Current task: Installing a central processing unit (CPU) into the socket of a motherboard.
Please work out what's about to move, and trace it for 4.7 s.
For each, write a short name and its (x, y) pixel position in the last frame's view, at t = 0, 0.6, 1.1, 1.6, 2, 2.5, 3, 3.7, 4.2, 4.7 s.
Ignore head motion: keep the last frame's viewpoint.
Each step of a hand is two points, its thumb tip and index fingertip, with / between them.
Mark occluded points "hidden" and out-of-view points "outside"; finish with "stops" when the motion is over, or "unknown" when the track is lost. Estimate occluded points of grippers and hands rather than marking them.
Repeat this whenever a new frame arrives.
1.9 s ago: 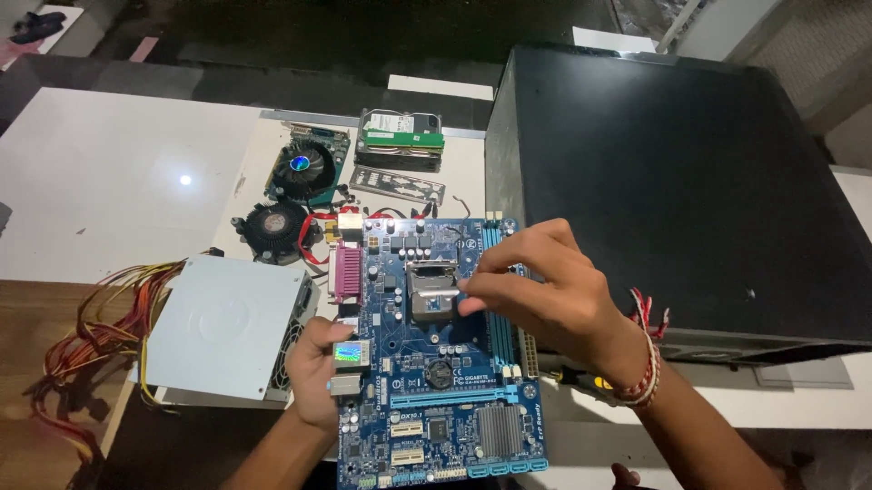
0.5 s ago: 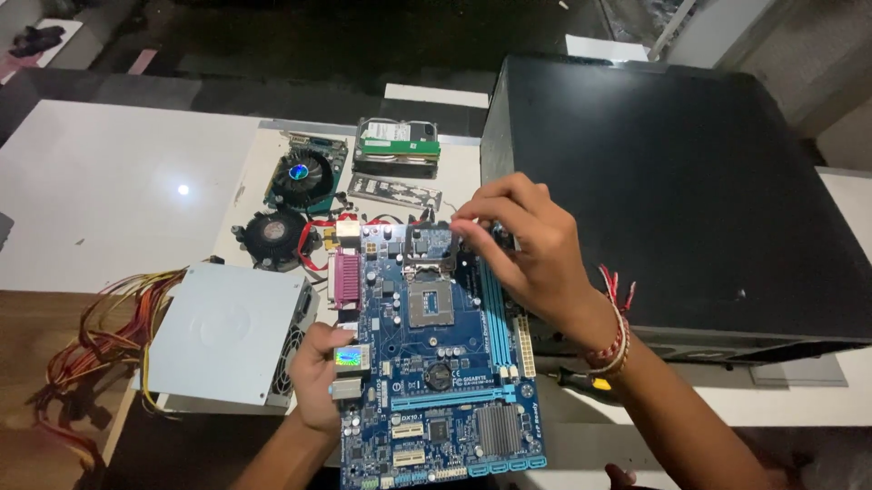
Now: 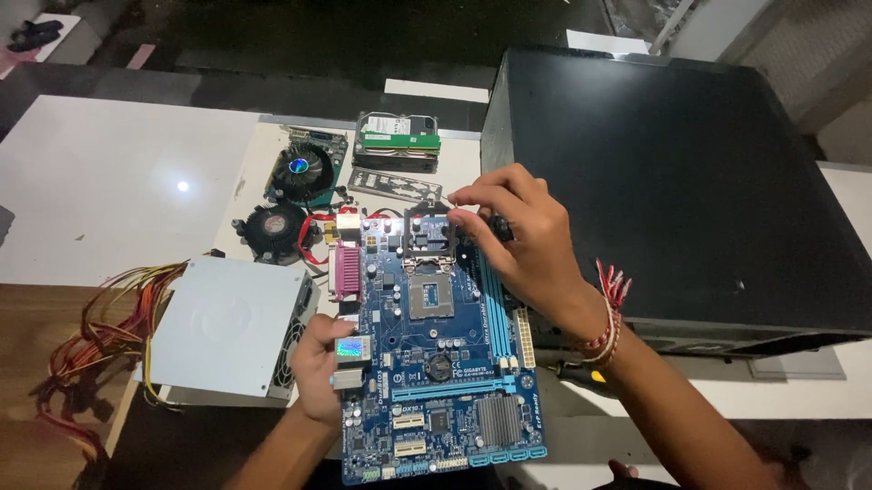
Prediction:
left hand: (354, 351)/(350, 334) (352, 349)/(349, 335) (347, 346)/(346, 336) (346, 347)/(345, 335) (344, 342)/(343, 333) (351, 350)/(346, 334) (353, 350)/(348, 333) (339, 343)/(344, 332) (350, 348)/(346, 330) (344, 345)/(343, 331)

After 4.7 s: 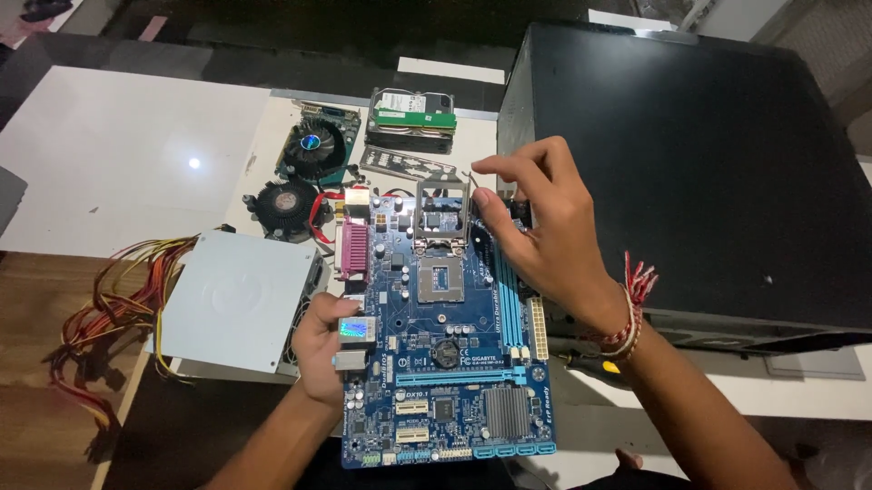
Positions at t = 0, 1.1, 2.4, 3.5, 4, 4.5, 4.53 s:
blue motherboard: (444, 327) (396, 310) (469, 356) (358, 267) (331, 286) stops
left hand: (353, 329)/(352, 315) (299, 285)/(307, 290) (380, 341)/(381, 317) (244, 247)/(234, 265) (243, 346)/(220, 283) (226, 269)/(233, 260) (229, 260)/(240, 256)
right hand: (480, 193)/(477, 166) (570, 273)/(558, 248) (553, 311)/(553, 301) (586, 282)/(580, 272) (535, 292)/(531, 288) (528, 298)/(525, 294) (530, 298)/(526, 294)

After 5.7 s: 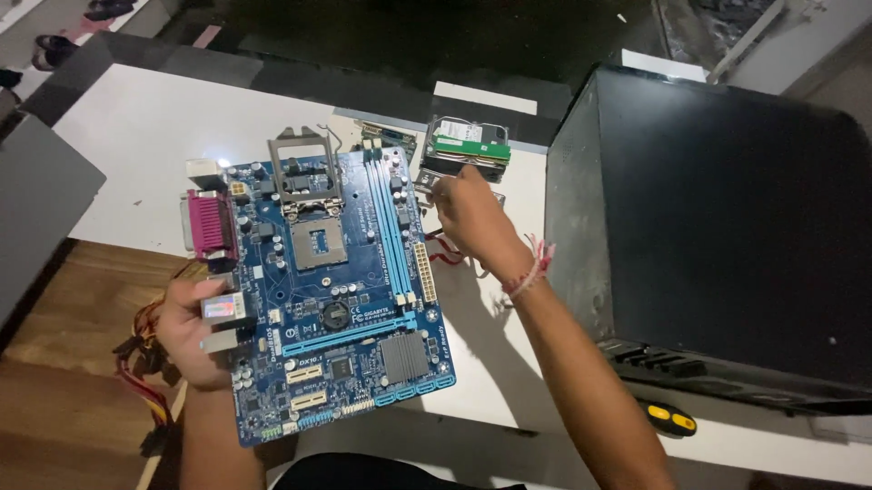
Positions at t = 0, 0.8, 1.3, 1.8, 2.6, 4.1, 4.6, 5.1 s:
blue motherboard: (331, 289) (330, 303) (350, 309) (352, 308) (360, 319) (347, 317) stops
square CPU chip: hidden (388, 134) (394, 131) (382, 144) (384, 125) (422, 124) (422, 122) (428, 113)
left hand: (217, 287)/(247, 272) (232, 321)/(222, 300) (257, 326)/(250, 312) (253, 325)/(251, 313) (268, 333)/(263, 315) (242, 331)/(244, 323) (250, 332)/(236, 314) (242, 335)/(231, 318)
right hand: (441, 206)/(433, 205) (427, 162)/(414, 116) (445, 180)/(439, 125) (437, 187)/(435, 135) (449, 152)/(436, 124) (467, 146)/(450, 114) (467, 149)/(472, 123) (459, 148)/(454, 109)

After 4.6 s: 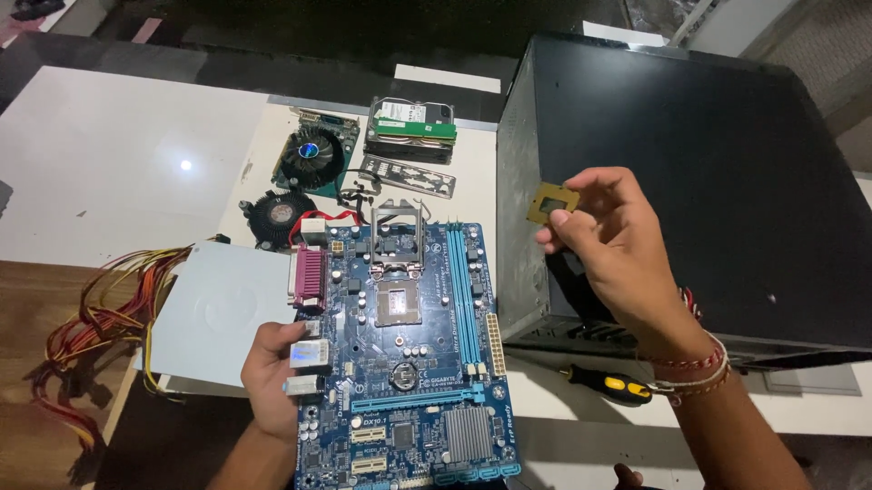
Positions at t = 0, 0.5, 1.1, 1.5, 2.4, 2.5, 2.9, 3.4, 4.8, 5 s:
blue motherboard: (402, 351) (396, 348) (394, 348) (393, 347) (396, 348) (396, 349) (394, 348) (373, 343) (357, 330) (363, 326)
square CPU chip: (552, 206) (561, 203) (566, 206) (562, 212) (563, 227) (561, 227) (558, 228) (546, 223) (574, 236) (573, 230)
left hand: (309, 351)/(300, 331) (301, 352)/(295, 333) (294, 350)/(292, 332) (304, 356)/(294, 332) (293, 352)/(291, 335) (300, 354)/(293, 336) (288, 332)/(304, 329) (250, 344)/(259, 348) (242, 329)/(246, 328) (264, 335)/(257, 323)
right hand: (558, 215)/(566, 190) (553, 215)/(551, 176) (548, 233)/(554, 170) (540, 244)/(556, 189) (537, 252)/(571, 211) (535, 253)/(569, 211) (534, 257)/(563, 206) (525, 251)/(553, 204) (548, 266)/(574, 219) (547, 259)/(571, 212)

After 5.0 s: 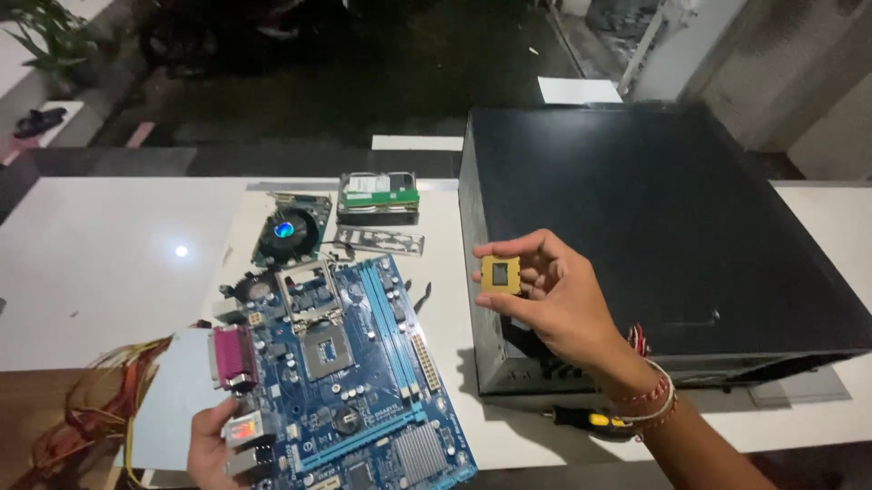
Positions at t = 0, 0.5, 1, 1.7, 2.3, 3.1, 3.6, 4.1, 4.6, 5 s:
square CPU chip: (500, 275) (501, 270) (494, 274) (477, 280) (476, 263) (468, 267) (473, 272) (472, 272) (471, 283) (461, 280)
left hand: (240, 418)/(232, 407) (234, 425)/(226, 412) (229, 418)/(230, 416) (263, 432)/(254, 412) stops
right hand: (481, 303)/(496, 260) (482, 304)/(499, 251) (473, 301)/(491, 269) (456, 307)/(476, 265) (453, 291)/(471, 242) (450, 296)/(457, 247) (453, 301)/(468, 252) (451, 298)/(462, 254) (448, 306)/(455, 269) (438, 299)/(442, 263)

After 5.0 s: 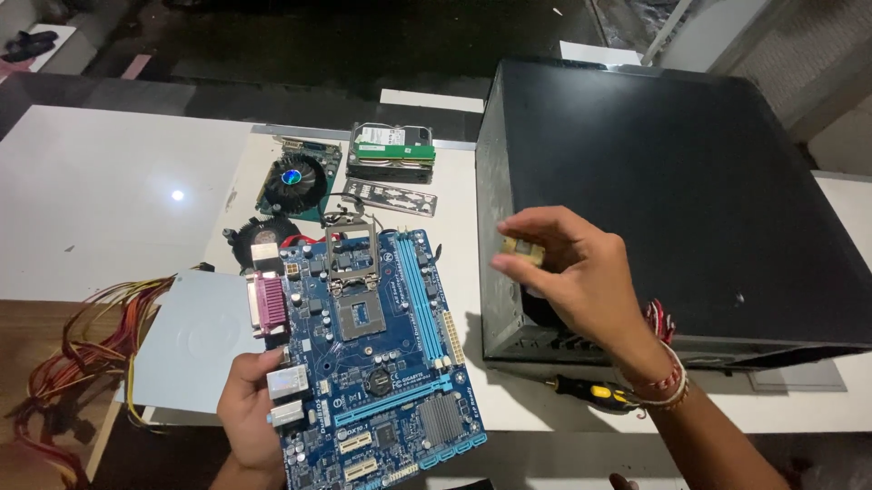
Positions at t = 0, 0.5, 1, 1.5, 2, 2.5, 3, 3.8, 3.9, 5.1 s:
square CPU chip: (523, 249) (529, 227) (518, 234) (539, 232) (503, 257) (478, 282) (473, 301) (461, 251) (456, 256) (439, 266)
left hand: (291, 381)/(280, 359) (290, 379)/(279, 360) (289, 380)/(279, 359) (288, 381)/(278, 359) (286, 378)/(277, 357) (279, 355)/(294, 338) (276, 353)/(295, 335) (290, 376)/(278, 355) (283, 373)/(275, 354) (294, 375)/(284, 354)
right hand: (497, 266)/(504, 229) (510, 251)/(514, 209) (506, 266)/(503, 215) (513, 256)/(525, 218) (491, 274)/(484, 216) (476, 307)/(457, 262) (472, 332)/(455, 274) (455, 274)/(452, 225) (454, 278)/(448, 225) (429, 285)/(442, 241)

